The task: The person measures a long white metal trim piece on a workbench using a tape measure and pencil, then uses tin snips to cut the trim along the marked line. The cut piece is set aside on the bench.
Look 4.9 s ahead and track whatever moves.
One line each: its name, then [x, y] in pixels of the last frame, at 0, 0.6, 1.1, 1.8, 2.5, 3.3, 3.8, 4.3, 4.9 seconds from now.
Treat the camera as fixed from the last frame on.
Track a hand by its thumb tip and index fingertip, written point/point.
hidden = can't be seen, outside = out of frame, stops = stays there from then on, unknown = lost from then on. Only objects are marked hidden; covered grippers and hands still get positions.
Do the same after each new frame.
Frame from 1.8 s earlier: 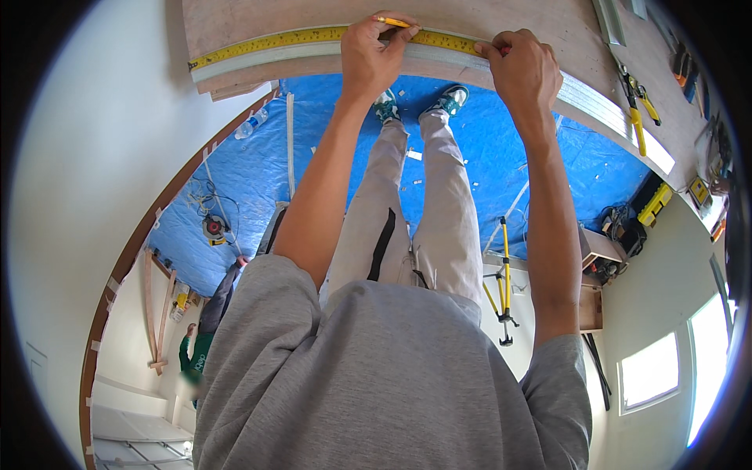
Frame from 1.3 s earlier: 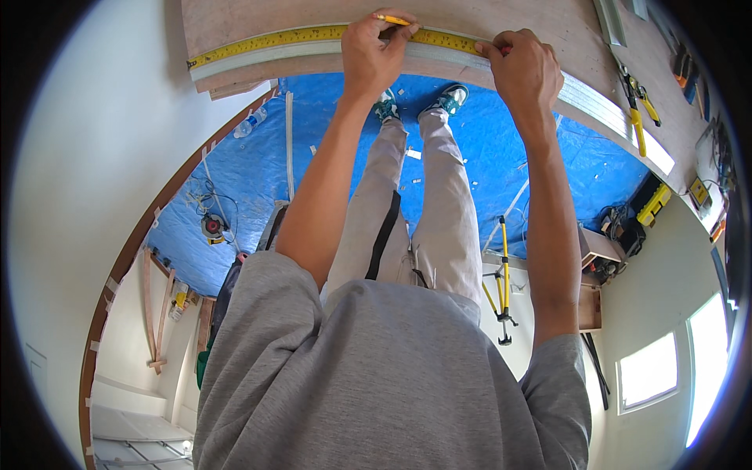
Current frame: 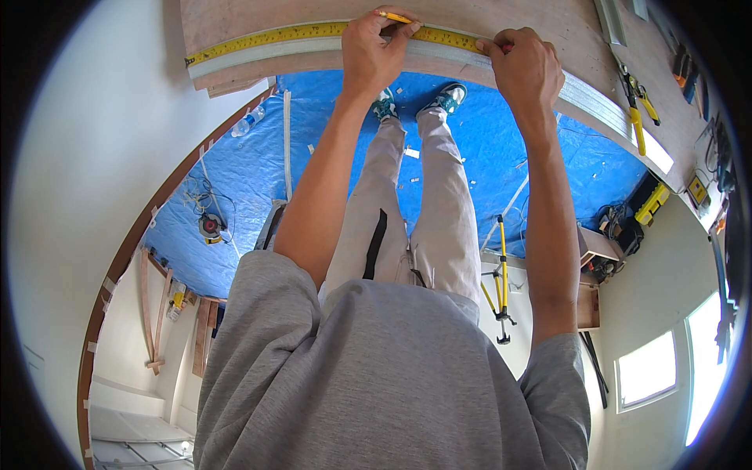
red tape measure with yellow blade: [452, 40] [451, 55] [370, 210] [397, 275] [495, 243] [680, 124] stops
yellow pencil: [397, 16] [294, 147] [272, 144] [265, 186] [262, 216] [468, 164] [488, 155] [527, 131] [400, 141]
metal try square: hidden hidden hidden hidden hidden [714, 140] [704, 129] hidden [585, 142]
left hand: [415, 21]/[410, 21] [311, 141]/[306, 135] [283, 130]/[305, 130] [412, 215]/[420, 211] [259, 210]/[280, 209] [480, 173]/[470, 158] [502, 159]/[493, 145] [536, 147]/[529, 129] [413, 155]/[406, 154]
right hand: [483, 41]/[498, 44] [488, 60]/[498, 63] [436, 199]/[450, 199] [395, 237]/[417, 192] [479, 205]/[507, 177] [651, 109]/[662, 101] [676, 123]/[681, 138] [706, 158]/[703, 153] [542, 23]/[529, 34]

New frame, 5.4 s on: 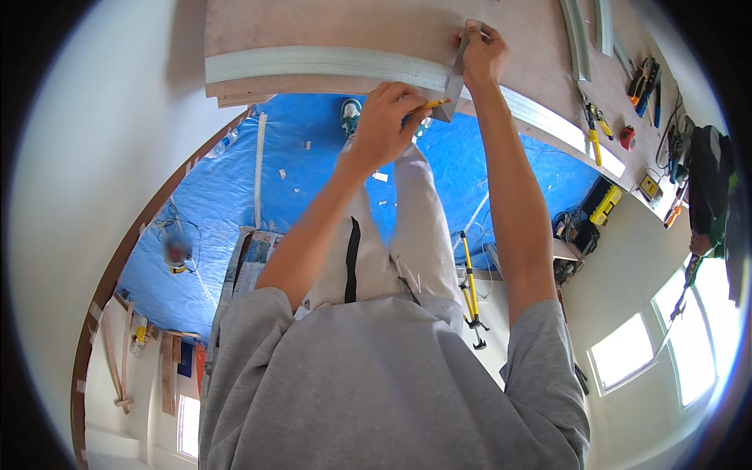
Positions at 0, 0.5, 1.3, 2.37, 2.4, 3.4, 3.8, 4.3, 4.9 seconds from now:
yellow pencil: [434, 105] [440, 128] [430, 120] [374, 95] [374, 95] [365, 96] [365, 96] [367, 96] [374, 96]
left hand: [425, 113]/[421, 104] [430, 129]/[431, 122] [415, 118]/[426, 111] [404, 95]/[398, 97] [405, 96]/[399, 98] [397, 96]/[391, 96] [397, 96]/[389, 102] [399, 96]/[392, 96] [408, 100]/[400, 97]
right hand: [465, 21]/[470, 21] [462, 30]/[453, 17] [436, 91]/[447, 56] [431, 115]/[445, 65] [431, 116]/[444, 66] [425, 112]/[445, 55] [424, 112]/[442, 56] [427, 110]/[443, 57] [436, 106]/[447, 57]

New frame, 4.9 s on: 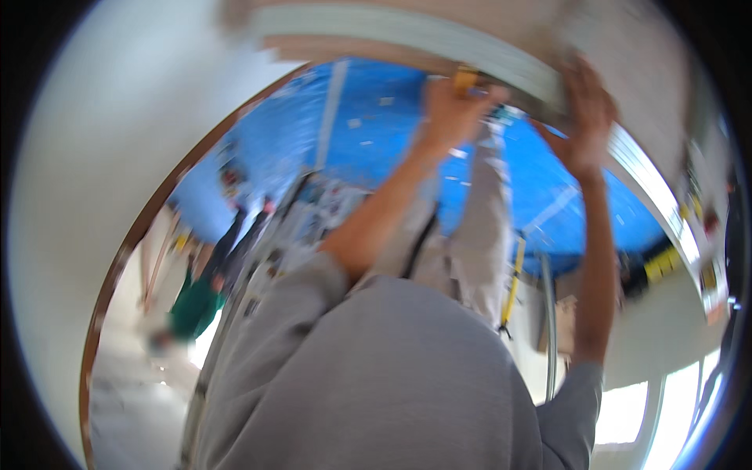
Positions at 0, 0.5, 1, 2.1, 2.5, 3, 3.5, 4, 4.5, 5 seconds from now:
yellow pencil: [465, 80] [440, 68] [528, 51] [541, 55] [541, 60] [533, 76] [524, 89] [541, 51] [532, 44] [535, 47]
metal try square: [555, 103] [560, 105] [547, 97] [549, 99] [548, 99] [546, 100] [544, 99] stops
left hand: [504, 98]/[496, 89] [439, 82]/[448, 85] [539, 64]/[536, 56] [549, 63]/[549, 57] [547, 69]/[549, 62] [535, 82]/[540, 73] [527, 94]/[533, 87] [544, 59]/[541, 59] [543, 53]/[536, 50] [542, 54]/[536, 50]

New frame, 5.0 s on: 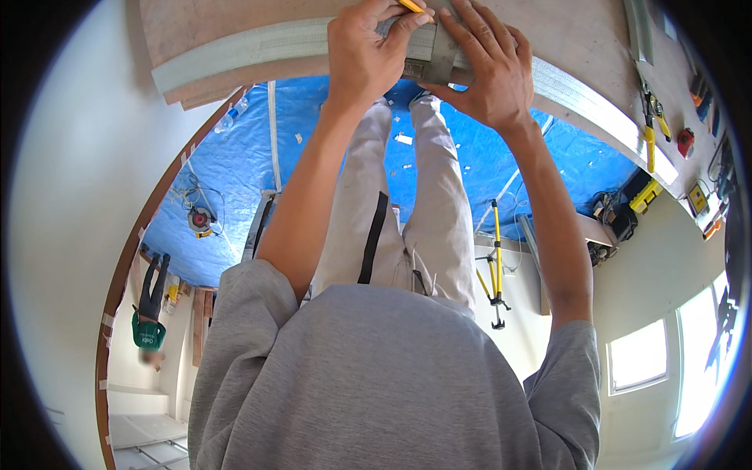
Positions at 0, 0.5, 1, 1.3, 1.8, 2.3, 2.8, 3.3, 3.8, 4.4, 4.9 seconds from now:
yellow pencil: [414, 7] [423, 55] [312, 122] [288, 162] [305, 138] [329, 108] [361, 72] [396, 31] [418, 27] [411, 42] [405, 54]
metal try square: [442, 60] [450, 51] [448, 45] [470, 31] [529, 43] [587, 65] [638, 94] [531, 46] [498, 50] [510, 52] [515, 58]
long white metal trim: [423, 43] [423, 43] [423, 43] [423, 43] [423, 43] [423, 43] [423, 43] [485, 48] [456, 50] [459, 22] [433, 33]
left hand: [423, 11]/[416, 10] [426, 63]/[430, 61] [328, 125]/[327, 124] [305, 172]/[300, 165] [637, 463]/[664, 445] [688, 392]/[697, 378] [417, 70]/[384, 59] [393, 57]/[397, 14] [407, 54]/[406, 21] [451, 30]/[447, 13] [437, 57]/[415, 53]
right hand: [433, 82]/[442, 8] [439, 75]/[443, 12] [459, 59]/[446, 36] [471, 64]/[464, 46] [566, 159]/[568, 135] [642, 192]/[651, 183] [622, 125]/[629, 114] [517, 84]/[520, 70] [475, 88]/[490, 56] [503, 59]/[514, 41] [488, 80]/[502, 58]

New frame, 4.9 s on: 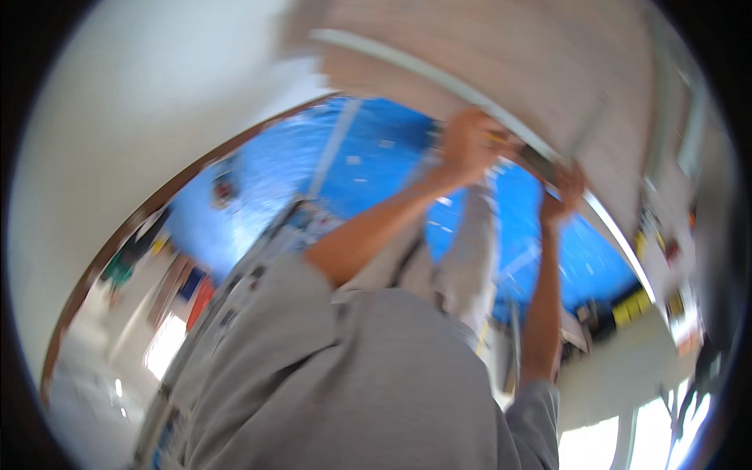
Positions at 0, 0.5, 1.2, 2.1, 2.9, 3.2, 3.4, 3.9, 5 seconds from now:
yellow pencil: [498, 136] [490, 150] [495, 145] [478, 130] [478, 123] [475, 118] [471, 118] [464, 121] [520, 116]
metal try square: [562, 164] [558, 157] [552, 162] [537, 149] [537, 147] [537, 146] [536, 147] [535, 145] [530, 145]
long white metal trim: [519, 129] [537, 146] stops
left hand: [517, 148]/[504, 138] [523, 146]/[515, 157] [525, 152]/[513, 157] [507, 132]/[490, 143] [507, 130]/[481, 138] [502, 129]/[483, 136] [500, 131]/[484, 136] [495, 131]/[490, 125] [528, 125]/[524, 120]
right hand: [538, 174]/[554, 162] [526, 169]/[553, 154] [535, 175]/[570, 147] [525, 163]/[558, 132] [522, 161]/[556, 130] [520, 161]/[554, 130] [518, 161]/[553, 129] [514, 159]/[546, 130] [513, 160]/[542, 129]

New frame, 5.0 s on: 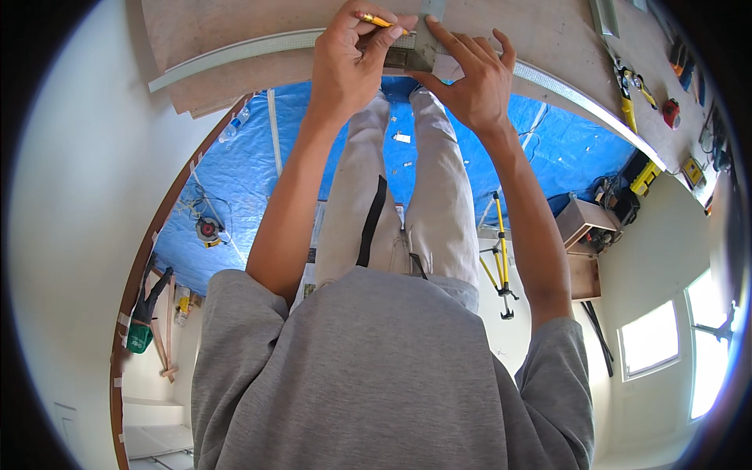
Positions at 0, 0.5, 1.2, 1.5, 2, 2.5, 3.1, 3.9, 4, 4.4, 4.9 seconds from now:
yellow pencil: [381, 22] [385, 21] [385, 21] [385, 22] [388, 30] [385, 23] [392, 35] [382, 45] [379, 43] [385, 39] [384, 37]
left hand: [397, 25]/[389, 23] [404, 22]/[395, 22] [403, 23]/[394, 23] [403, 26]/[396, 26] [402, 32]/[400, 33] [402, 23]/[395, 24] [404, 37]/[399, 37] stops

